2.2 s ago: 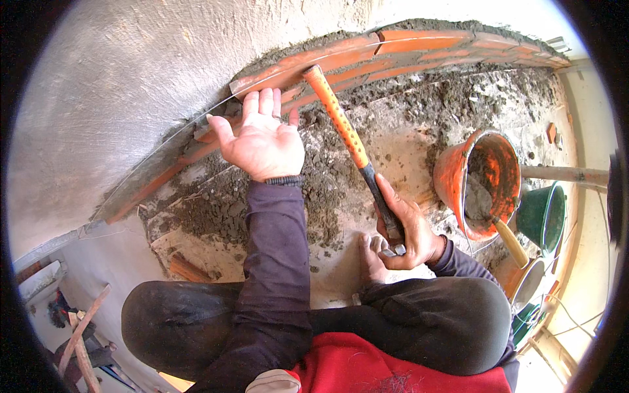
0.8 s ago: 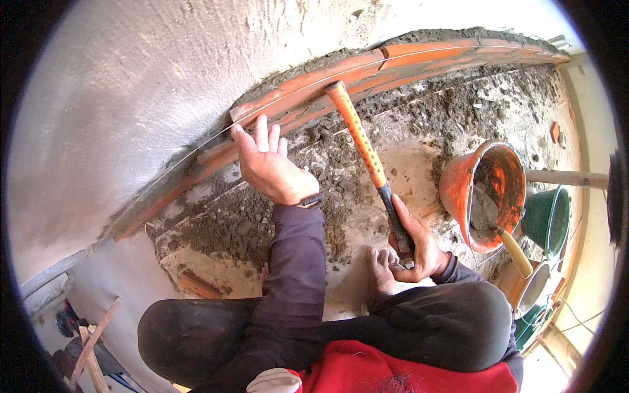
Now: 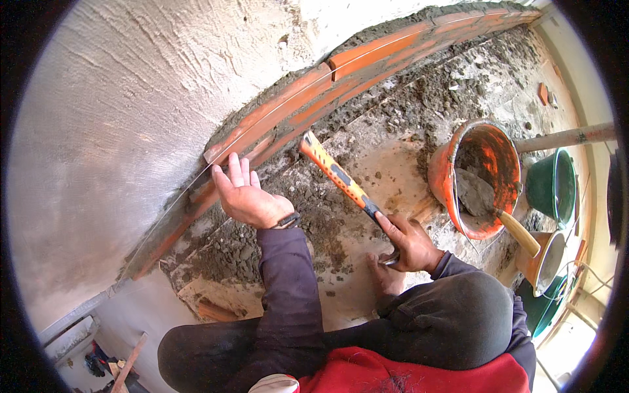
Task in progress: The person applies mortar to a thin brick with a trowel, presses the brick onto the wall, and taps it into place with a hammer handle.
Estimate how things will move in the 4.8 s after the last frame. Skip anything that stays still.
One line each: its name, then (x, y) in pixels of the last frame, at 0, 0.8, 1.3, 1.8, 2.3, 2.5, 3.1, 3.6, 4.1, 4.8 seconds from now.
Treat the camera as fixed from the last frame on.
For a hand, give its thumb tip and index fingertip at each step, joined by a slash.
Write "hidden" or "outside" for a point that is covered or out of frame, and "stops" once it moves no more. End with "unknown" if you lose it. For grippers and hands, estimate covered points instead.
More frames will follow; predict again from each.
orange-handled claw hammer: (356, 194) (383, 212) stops
wooden-handled trowel: (488, 204) (482, 202) (501, 189) (489, 206) (496, 205) (512, 162) (419, 12) (397, 18) (387, 10) (366, 17)
orange mortar bucket: (476, 179) (476, 179) (481, 181) (489, 190) (482, 181) (475, 184) stops
left hand: (215, 170)/(221, 163) (319, 108)/(333, 105) (459, 160)/(441, 167) (476, 184)/(456, 182) (442, 163)/(444, 175) (426, 158)/(444, 169) (326, 139)/(356, 122) (302, 97)/(345, 78) (299, 89)/(342, 67) (297, 92)/(339, 69)
right hand: (392, 261)/(380, 213) (495, 225)/(502, 209) (535, 213)/(539, 204) (518, 228)/(519, 229) (527, 242)/(529, 236) (537, 219)/(538, 206) (471, 62)/(467, 43) (448, 42)/(440, 26) (442, 44)/(434, 27) (426, 45)/(419, 28)

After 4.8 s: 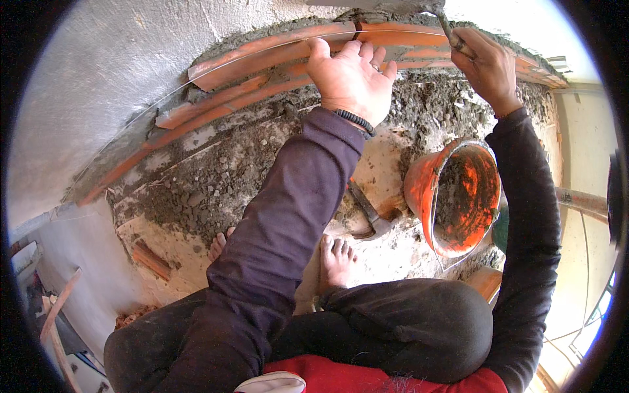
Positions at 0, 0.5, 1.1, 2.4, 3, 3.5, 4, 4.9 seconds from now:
wooden-handled trowel: (408, 6) (396, 8) (386, 9) (394, 11) (387, 10) (383, 11) (378, 7) (519, 154)
right hand: (457, 51)/(456, 34) (441, 45)/(440, 28) (433, 45)/(432, 28) (436, 54)/(435, 34) (434, 49)/(433, 30) (432, 50)/(429, 31) (426, 49)/(425, 30) (510, 217)/(513, 199)

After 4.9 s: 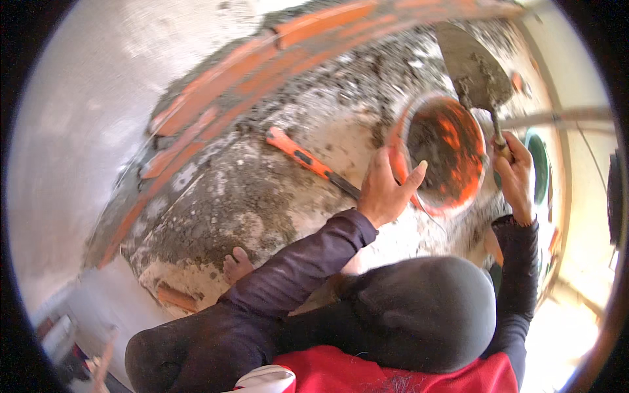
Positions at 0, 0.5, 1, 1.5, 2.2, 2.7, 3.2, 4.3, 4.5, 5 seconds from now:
wooden-handled trowel: (484, 88) (478, 153) (462, 156) (520, 176) (394, 75) (206, 132) (313, 55) (371, 42) (397, 69) (353, 12)
orange mortar bucket: (436, 154) (436, 145) (439, 145) (438, 141) (433, 143) stops
left hand: (419, 166)/(391, 141) (400, 121)/(389, 94) (403, 138)/(392, 115) (409, 131)/(404, 116) (343, 103)/(354, 98) (263, 102)/(298, 74) (249, 98)/(285, 69) (273, 104)/(306, 89) (275, 106)/(306, 93) (291, 106)/(321, 96)
right hand: (496, 155)/(495, 136) (492, 195)/(494, 181) (485, 177)/(484, 167) (522, 216)/(523, 209) (470, 120)/(467, 114) (232, 122)/(270, 130) (364, 36)/(386, 69) (411, 70)/(408, 77) (430, 80)/(431, 75) (407, 38)/(423, 28)

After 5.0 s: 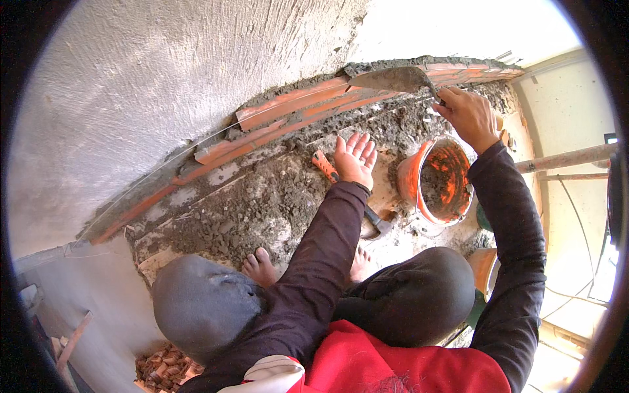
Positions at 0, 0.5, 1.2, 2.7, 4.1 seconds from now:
wooden-handled trowel: (405, 80) (408, 76) (416, 99) (293, 142) (266, 173)
left hand: (339, 135)/(358, 133) (343, 136)/(362, 134) (345, 135)/(365, 132) (345, 133)/(372, 124) (467, 197)/(454, 197)
right hand: (436, 106)/(447, 101) (436, 101)/(444, 97) (441, 111)/(450, 132) (298, 167)/(307, 182) (300, 175)/(304, 171)

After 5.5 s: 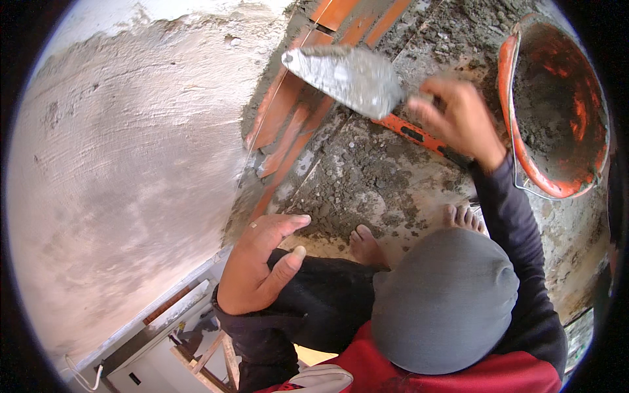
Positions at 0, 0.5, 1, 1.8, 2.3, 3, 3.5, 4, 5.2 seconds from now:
wooden-handled trowel: (364, 84) hidden (583, 95) (323, 130) (319, 140) (489, 84) (597, 123) (564, 117) (446, 88)
left hand: (303, 255)/(300, 223) (318, 336)/(326, 296) (295, 336)/(294, 306) (260, 334)/(259, 316) (256, 332)/(257, 312) (268, 331)/(268, 311) (257, 327)/(258, 306) (258, 322)/(258, 306) (272, 327)/(268, 310)

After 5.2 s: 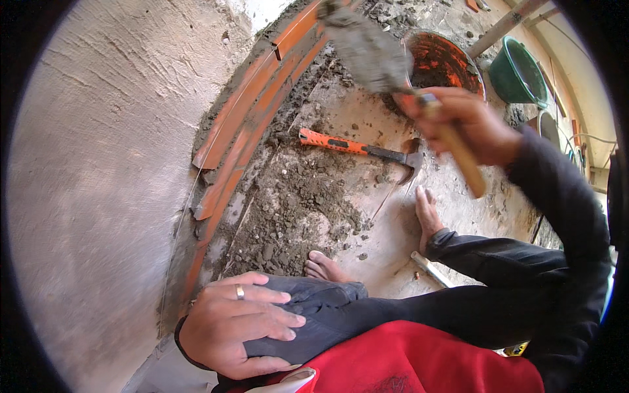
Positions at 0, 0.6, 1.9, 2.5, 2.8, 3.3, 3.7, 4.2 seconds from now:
wooden-handled trowel: (383, 67) (346, 136) (292, 126) (276, 108) (272, 109) (362, 129) (304, 110) (268, 104)
left hand: (293, 362)/(278, 339) (275, 385)/(261, 362) (266, 381)/(256, 358) (263, 387)/(253, 362) (263, 387)/(252, 362) (266, 387)/(256, 362) stops
right hand: (427, 116)/(408, 114) (278, 158)/(286, 151) (269, 156)/(272, 153) (237, 145)/(236, 148) (233, 156)/(234, 158) (288, 155)/(290, 152) (272, 149)/(273, 154) (275, 135)/(268, 158)

